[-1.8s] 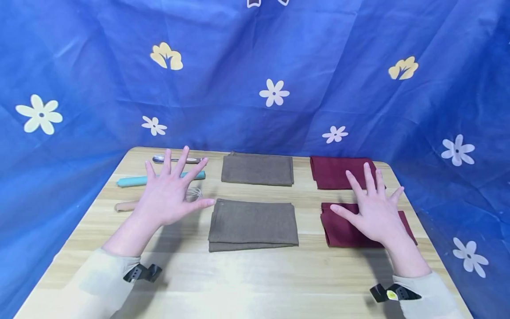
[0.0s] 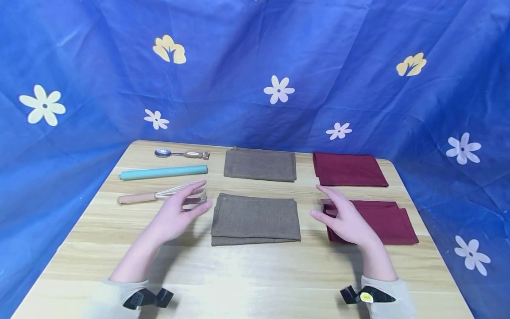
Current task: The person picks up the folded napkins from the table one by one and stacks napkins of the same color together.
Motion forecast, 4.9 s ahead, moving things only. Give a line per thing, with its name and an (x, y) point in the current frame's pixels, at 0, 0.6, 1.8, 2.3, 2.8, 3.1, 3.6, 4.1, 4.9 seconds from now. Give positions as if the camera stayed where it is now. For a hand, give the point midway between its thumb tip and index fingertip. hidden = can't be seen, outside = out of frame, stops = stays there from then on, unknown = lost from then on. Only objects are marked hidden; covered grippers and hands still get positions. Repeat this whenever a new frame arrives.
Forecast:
folded gray-brown napkin: (256, 219) (256, 219) (258, 221) (259, 223) (259, 221) (259, 219) (260, 219) (262, 214) (266, 190)
left hand: (194, 192) (201, 201) (217, 214) (216, 213) (211, 211) (211, 208) (211, 204) (213, 200) (217, 177)
right hand: (301, 199) (291, 209) (283, 222) (283, 222) (284, 221) (284, 217) (285, 212) (288, 207) (294, 185)

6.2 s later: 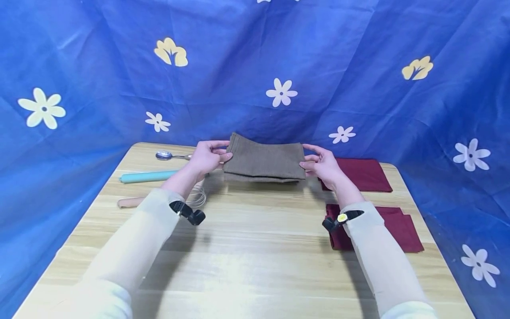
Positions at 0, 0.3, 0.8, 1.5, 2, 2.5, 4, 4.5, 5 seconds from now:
right hand: (288, 154) (285, 154) (283, 153) (281, 161) (282, 162) (282, 162) (284, 165) (284, 166) (289, 167)

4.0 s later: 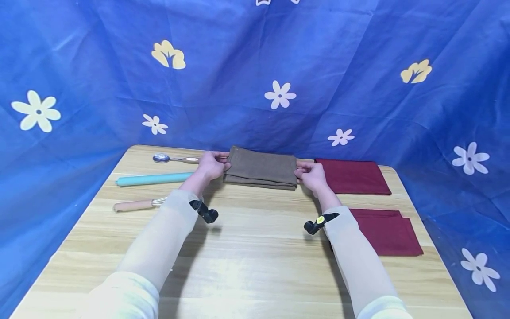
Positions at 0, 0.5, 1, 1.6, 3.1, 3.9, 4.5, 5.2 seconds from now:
left hand: (215, 159) (215, 160) (213, 162) (215, 165) (281, 201) (314, 217) (320, 223) (327, 224)
right hand: (283, 168) (283, 169) (289, 170) (302, 172) (388, 209) (393, 220) (391, 230) (391, 229)

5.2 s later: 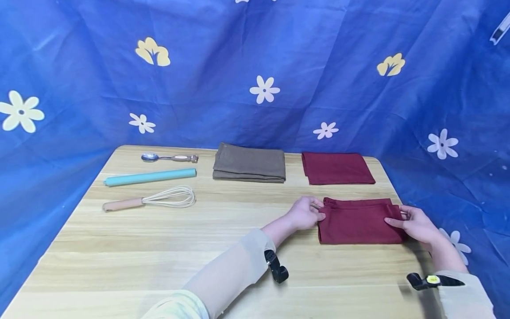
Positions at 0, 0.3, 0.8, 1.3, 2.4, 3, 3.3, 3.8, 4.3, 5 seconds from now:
folded burgundy napkin: (361, 222) (361, 221) (360, 222) (359, 222) (357, 215) (357, 205) (357, 195) (355, 182) (352, 171) (348, 165)
left hand: (313, 213) (313, 215) (310, 209) (311, 213) (307, 197) (307, 188) (305, 180) (303, 169) (301, 162) (298, 158)
right hand: (374, 216) (374, 215) (380, 218) (379, 213) (380, 207) (382, 196) (380, 187) (378, 173) (374, 164) (365, 154)

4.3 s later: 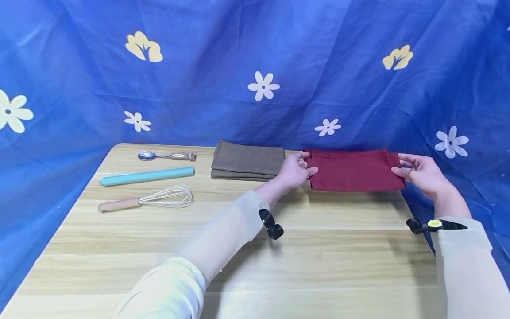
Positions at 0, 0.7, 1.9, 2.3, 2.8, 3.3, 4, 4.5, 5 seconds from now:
folded burgundy napkin: (355, 171) (351, 164) (343, 168) stops
right hand: (378, 163) (368, 152) (363, 165) (363, 163) (362, 166) stops

